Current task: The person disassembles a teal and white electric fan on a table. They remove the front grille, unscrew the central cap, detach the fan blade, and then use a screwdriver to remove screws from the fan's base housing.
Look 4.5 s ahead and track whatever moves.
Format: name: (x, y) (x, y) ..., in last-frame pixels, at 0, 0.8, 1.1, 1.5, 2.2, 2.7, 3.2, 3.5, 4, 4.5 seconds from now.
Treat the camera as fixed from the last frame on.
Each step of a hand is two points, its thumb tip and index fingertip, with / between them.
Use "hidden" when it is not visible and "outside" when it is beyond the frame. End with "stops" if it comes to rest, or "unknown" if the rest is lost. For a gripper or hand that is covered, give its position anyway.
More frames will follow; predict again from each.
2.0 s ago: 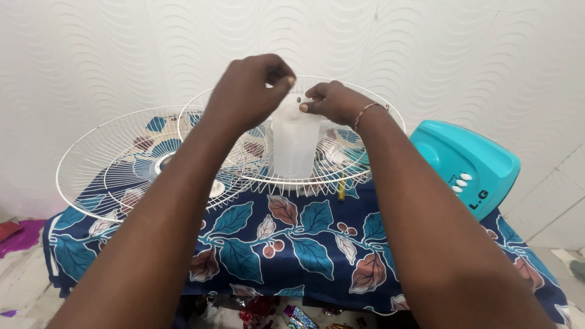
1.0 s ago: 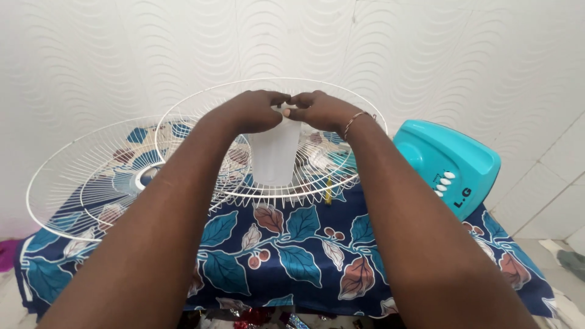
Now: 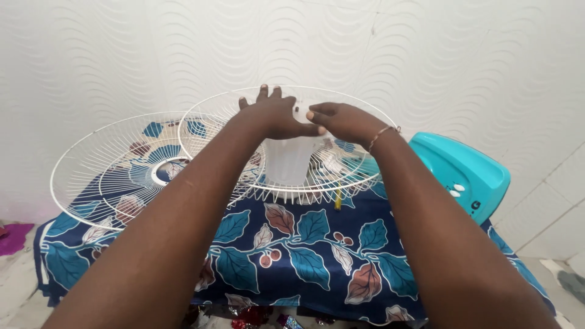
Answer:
translucent plastic fan blade: (294, 123) (295, 121) (295, 124) (295, 126) (295, 126) (298, 122) (285, 105) (267, 103) (169, 77) (60, 104)
left hand: (320, 136)/(294, 100) (277, 94)/(259, 108) (288, 103)/(288, 116) (293, 106)/(290, 118) (295, 105)/(291, 116) (294, 100)/(291, 111) (284, 82)/(283, 95) (268, 85)/(265, 100) (173, 49)/(186, 70) (52, 86)/(80, 97)
right hand: (308, 116)/(313, 112) (308, 111)/(328, 148) (316, 120)/(324, 151) (326, 161)/(315, 141) (313, 153)/(314, 141) (305, 154)/(315, 144) (317, 152)/(307, 136) stops

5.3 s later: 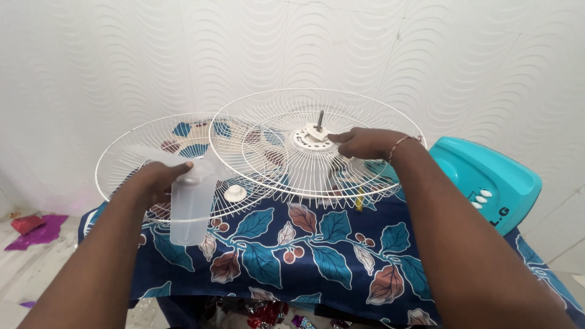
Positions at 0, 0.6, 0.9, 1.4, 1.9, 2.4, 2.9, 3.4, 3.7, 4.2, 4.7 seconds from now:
white plastic grille lock nut: (316, 133) (316, 133) (316, 133) (319, 137) (321, 137) (320, 138) (321, 138) (321, 137) (324, 138) (329, 108) (320, 89)
left hand: (189, 164)/(180, 182) (168, 99)/(164, 94) (295, 118)/(288, 107) (317, 157)/(310, 135) (316, 158)/(302, 139) (315, 158)/(302, 126) (315, 157)/(306, 124) (328, 155)/(315, 128) (329, 150)/(311, 136) (337, 126)/(325, 98) (329, 105)/(314, 77)
right hand: (346, 155)/(330, 137) (345, 156)/(329, 138) (346, 162)/(333, 137) (345, 163)/(336, 125) (351, 160)/(334, 133) (349, 163)/(335, 130) (347, 161)/(335, 131) (345, 161)/(342, 133) stops

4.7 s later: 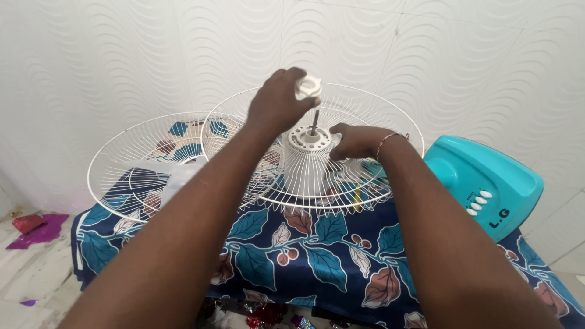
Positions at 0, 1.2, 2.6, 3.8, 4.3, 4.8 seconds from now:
white plastic grille lock nut: (308, 88) (214, 174) (232, 185) stops
white wire rear fan grille: (310, 141) (310, 138) (309, 141) (309, 130) (274, 106) (178, 114)
left hand: (318, 104)/(303, 76) (225, 186)/(211, 169) (207, 129)/(212, 135) (209, 138)/(205, 139) (151, 119)/(160, 120) (51, 156)/(60, 159)
right hand: (336, 161)/(334, 132) (334, 158)/(332, 131) (384, 136)/(394, 121) (416, 136)/(426, 120) (391, 118)/(393, 100) (346, 149)/(352, 131)

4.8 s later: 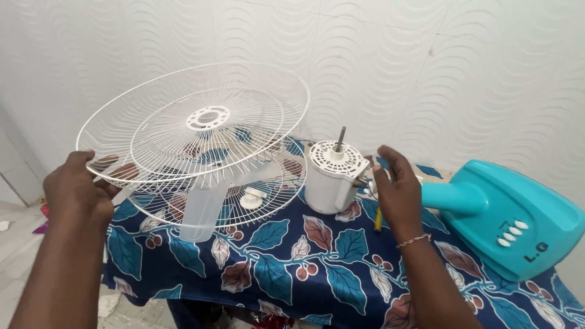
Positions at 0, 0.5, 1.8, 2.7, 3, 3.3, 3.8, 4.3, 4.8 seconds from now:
white wire rear fan grille: (207, 119) (204, 149) (220, 161) stops
left hand: (88, 153)/(95, 157) (110, 167)/(99, 170) (344, 203)/(347, 186) (360, 216)/(361, 188) (358, 218)/(360, 185) (362, 218)/(360, 195) (361, 213)/(360, 209) (364, 204)/(362, 207) (373, 189)/(378, 200)
right hand: (376, 168)/(383, 149) (343, 184)/(365, 161) (392, 214)/(400, 200) (459, 210)/(446, 211) (415, 213)/(415, 210) (391, 220)/(395, 207) (430, 213)/(428, 204) (427, 208)/(428, 200) (424, 207)/(428, 200)

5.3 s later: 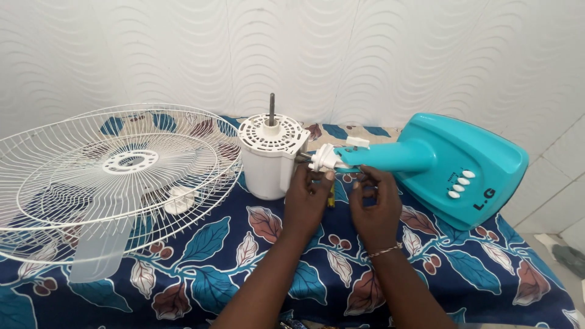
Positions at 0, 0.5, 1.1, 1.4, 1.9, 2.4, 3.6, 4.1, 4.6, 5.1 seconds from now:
left hand: (333, 174)/(325, 170) (326, 173)/(320, 165) (325, 173)/(321, 173) (323, 173)/(315, 162) (297, 167)/(316, 161) (298, 168)/(312, 162) (305, 170)/(312, 173) (304, 179)/(314, 182) (319, 183)/(331, 184) (320, 178)/(336, 183)
right hand: (356, 183)/(362, 167) (360, 184)/(361, 175) (384, 178)/(363, 173) (375, 186)/(369, 174) (363, 188)/(367, 176) (362, 187)/(366, 173) (358, 188)/(365, 174) (358, 187)/(365, 174) (351, 197)/(359, 183) (365, 193)/(377, 178)

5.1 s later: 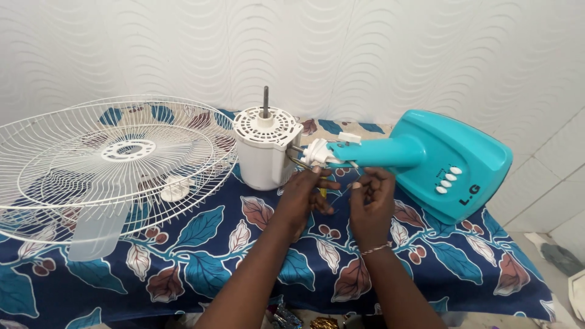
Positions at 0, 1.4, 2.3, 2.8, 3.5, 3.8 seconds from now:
left hand: (314, 169)/(329, 175) (303, 141)/(285, 111) (294, 161)/(293, 136) (297, 153)/(297, 128) (291, 123)/(290, 103) (288, 125)/(288, 105)
right hand: (356, 184)/(367, 170) (353, 184)/(355, 180) (450, 189)/(495, 186) (449, 193)/(470, 192) (430, 195)/(458, 180) (427, 200)/(478, 173)

